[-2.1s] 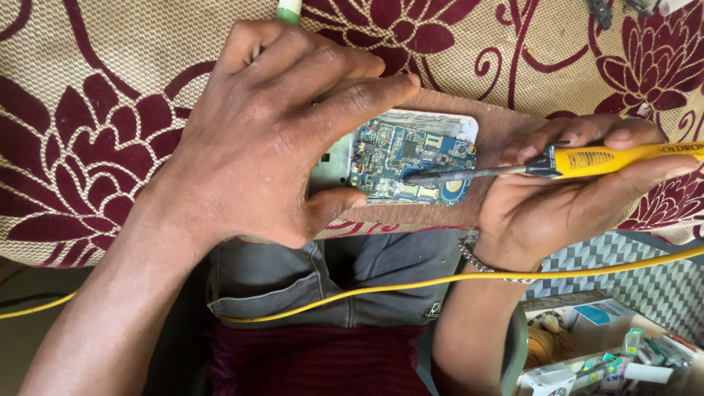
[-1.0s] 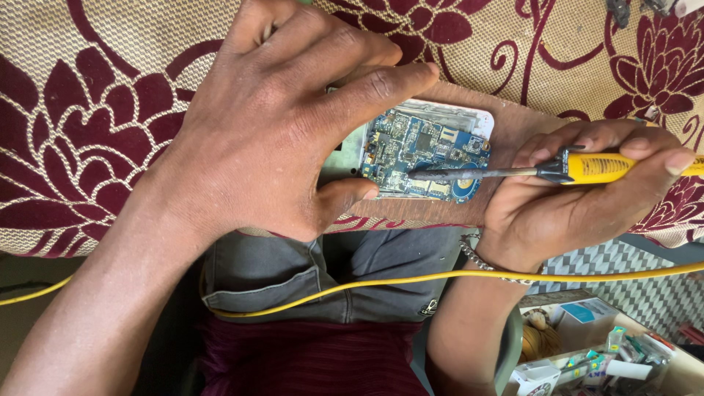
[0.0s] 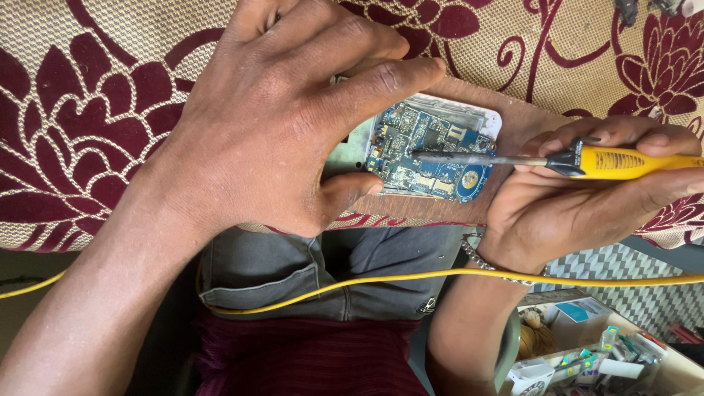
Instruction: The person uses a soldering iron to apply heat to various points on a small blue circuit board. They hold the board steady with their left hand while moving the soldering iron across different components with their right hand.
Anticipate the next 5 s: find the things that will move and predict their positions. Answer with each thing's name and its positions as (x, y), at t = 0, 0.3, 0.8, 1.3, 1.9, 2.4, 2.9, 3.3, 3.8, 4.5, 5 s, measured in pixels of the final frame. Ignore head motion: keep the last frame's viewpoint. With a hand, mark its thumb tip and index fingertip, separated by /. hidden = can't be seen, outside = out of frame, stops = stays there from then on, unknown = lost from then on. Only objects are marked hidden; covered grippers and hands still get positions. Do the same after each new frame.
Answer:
yellow soldering iron: (585, 162) (586, 162) (588, 169) (592, 170) (593, 178) (620, 181) (627, 182) (626, 172) (620, 150) (615, 147) (643, 148)
left hand: (360, 190)/(433, 74) (357, 190)/(432, 81) (359, 186)/(431, 85) (360, 184)/(425, 84) (362, 189)/(424, 86) (372, 187)/(418, 91) (370, 183)/(410, 98) (368, 185)/(407, 97) (377, 192)/(405, 80) (393, 197)/(401, 81) (370, 189)/(406, 85)
right hand: (697, 193)/(632, 153) (688, 191)/(632, 153) (688, 181)/(644, 154) (696, 184)/(634, 159) (696, 194)/(634, 163) outside/(634, 167) outside/(625, 179) outside/(634, 172) outside/(643, 154) outside/(647, 152) outside/(647, 153)

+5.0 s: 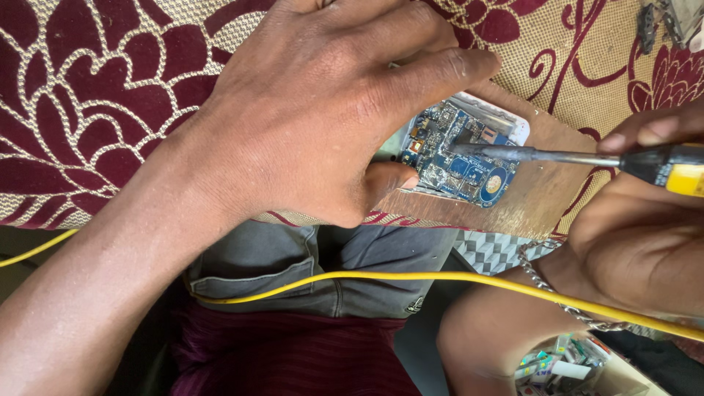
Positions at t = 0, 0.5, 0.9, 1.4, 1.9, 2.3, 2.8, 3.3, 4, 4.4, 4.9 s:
yellow soldering iron: (662, 166) (660, 172) (660, 177) (659, 177) (663, 181) (664, 179) (670, 181) stops
left hand: (401, 186)/(464, 78) (418, 190)/(468, 76) (393, 172)/(476, 76) (443, 228)/(461, 75) (449, 230)/(460, 75) (443, 223)/(459, 73) (418, 196)/(470, 73) (410, 197)/(469, 71) (415, 189)/(470, 69) (431, 213)/(464, 59) (440, 230)/(460, 72)

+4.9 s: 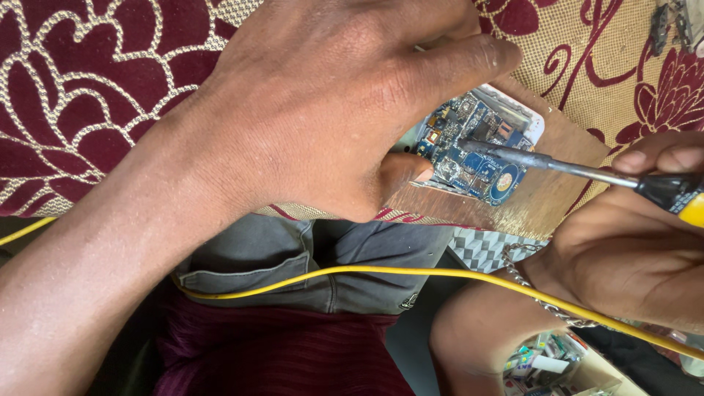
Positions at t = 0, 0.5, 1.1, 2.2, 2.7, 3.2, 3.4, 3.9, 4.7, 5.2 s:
yellow soldering iron: (675, 195) (668, 196) (673, 199) (680, 149) (683, 147) (678, 158) (676, 173) (673, 170) (668, 172) (667, 175)
left hand: (456, 233)/(491, 67) (435, 209)/(486, 68) (434, 199)/(490, 59) (462, 234)/(490, 69) (454, 228)/(519, 67) (473, 241)/(516, 75) (458, 243)/(495, 83) (469, 241)/(505, 78) (456, 234)/(493, 64) (432, 194)/(494, 65)
right hand: outside/(672, 188) outside/(677, 183) outside/(688, 183) outside/(698, 141) outside outside outside/(700, 159) outside/(701, 158) outside/(698, 163) outside/(698, 165)

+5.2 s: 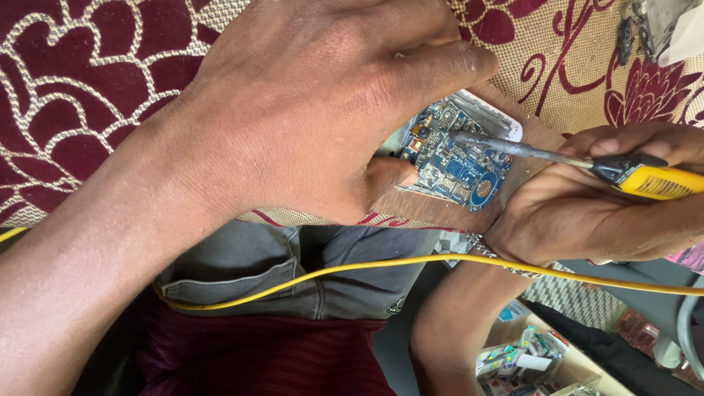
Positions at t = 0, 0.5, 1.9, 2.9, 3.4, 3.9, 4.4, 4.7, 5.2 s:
yellow soldering iron: (630, 176) (641, 171) (642, 157) (641, 170) (636, 170) stops
left hand: (415, 192)/(471, 70) (385, 171)/(459, 77) (435, 210)/(454, 83) (423, 212)/(448, 81) (418, 191)/(464, 81) (399, 187)/(443, 84) (411, 200)/(454, 80) (422, 198)/(458, 79) (415, 183)/(457, 73)
right hand: outside/(657, 166) outside/(663, 158) (696, 166)/(672, 137) (689, 173)/(666, 156) outside/(659, 147) (691, 141)/(656, 129) outside/(662, 159) outside/(656, 159) outside/(651, 164)

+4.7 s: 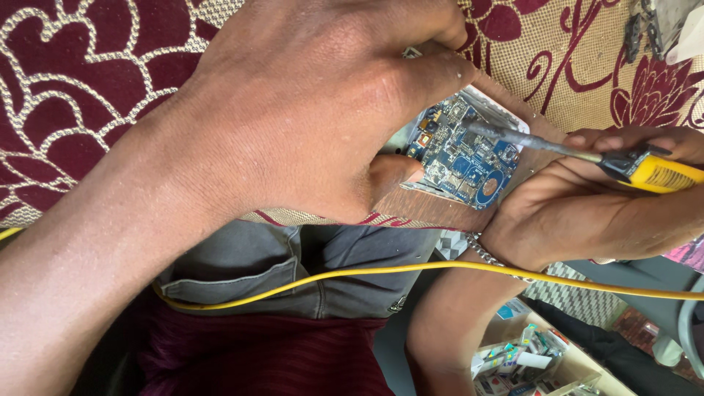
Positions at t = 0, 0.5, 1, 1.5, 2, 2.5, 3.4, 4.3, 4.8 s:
yellow soldering iron: (638, 171) (635, 171) (641, 163) (642, 165) (635, 165) (640, 150) (639, 139) (638, 151) (639, 151)
left hand: (422, 197)/(458, 78) (415, 182)/(456, 72) (385, 173)/(454, 77) (395, 168)/(455, 75) (403, 175)/(459, 76) (391, 171)/(460, 79) (400, 168)/(453, 73) (392, 163)/(445, 69) (452, 228)/(444, 68)
right hand: outside/(657, 156) outside/(652, 161) outside/(655, 152) outside/(658, 152) outside/(678, 152) outside/(690, 146) outside/(682, 132) outside/(665, 141) outside/(669, 144)

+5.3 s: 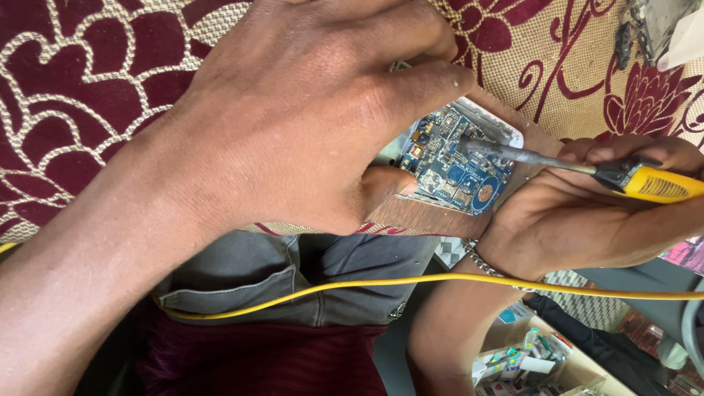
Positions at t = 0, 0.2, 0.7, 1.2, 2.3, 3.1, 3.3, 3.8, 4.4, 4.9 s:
yellow soldering iron: (632, 179) (626, 185) (621, 188) (622, 188) (613, 188) (610, 191) (611, 192) (611, 192) (607, 193) (605, 195)
left hand: (432, 214)/(448, 85) (381, 178)/(438, 87) (383, 173)/(446, 92) (404, 123)/(434, 91) (388, 74)/(414, 72) (389, 80)/(409, 71) (392, 79)/(412, 70) (393, 82)/(405, 76) (397, 79)/(414, 62) (389, 89)/(436, 67)
right hand: outside/(651, 174) outside/(649, 176) outside/(653, 178) outside/(657, 176) outside/(634, 178) (692, 209)/(623, 173) (683, 207)/(626, 171) (694, 214)/(630, 172) (696, 220)/(629, 175) outside/(631, 182)

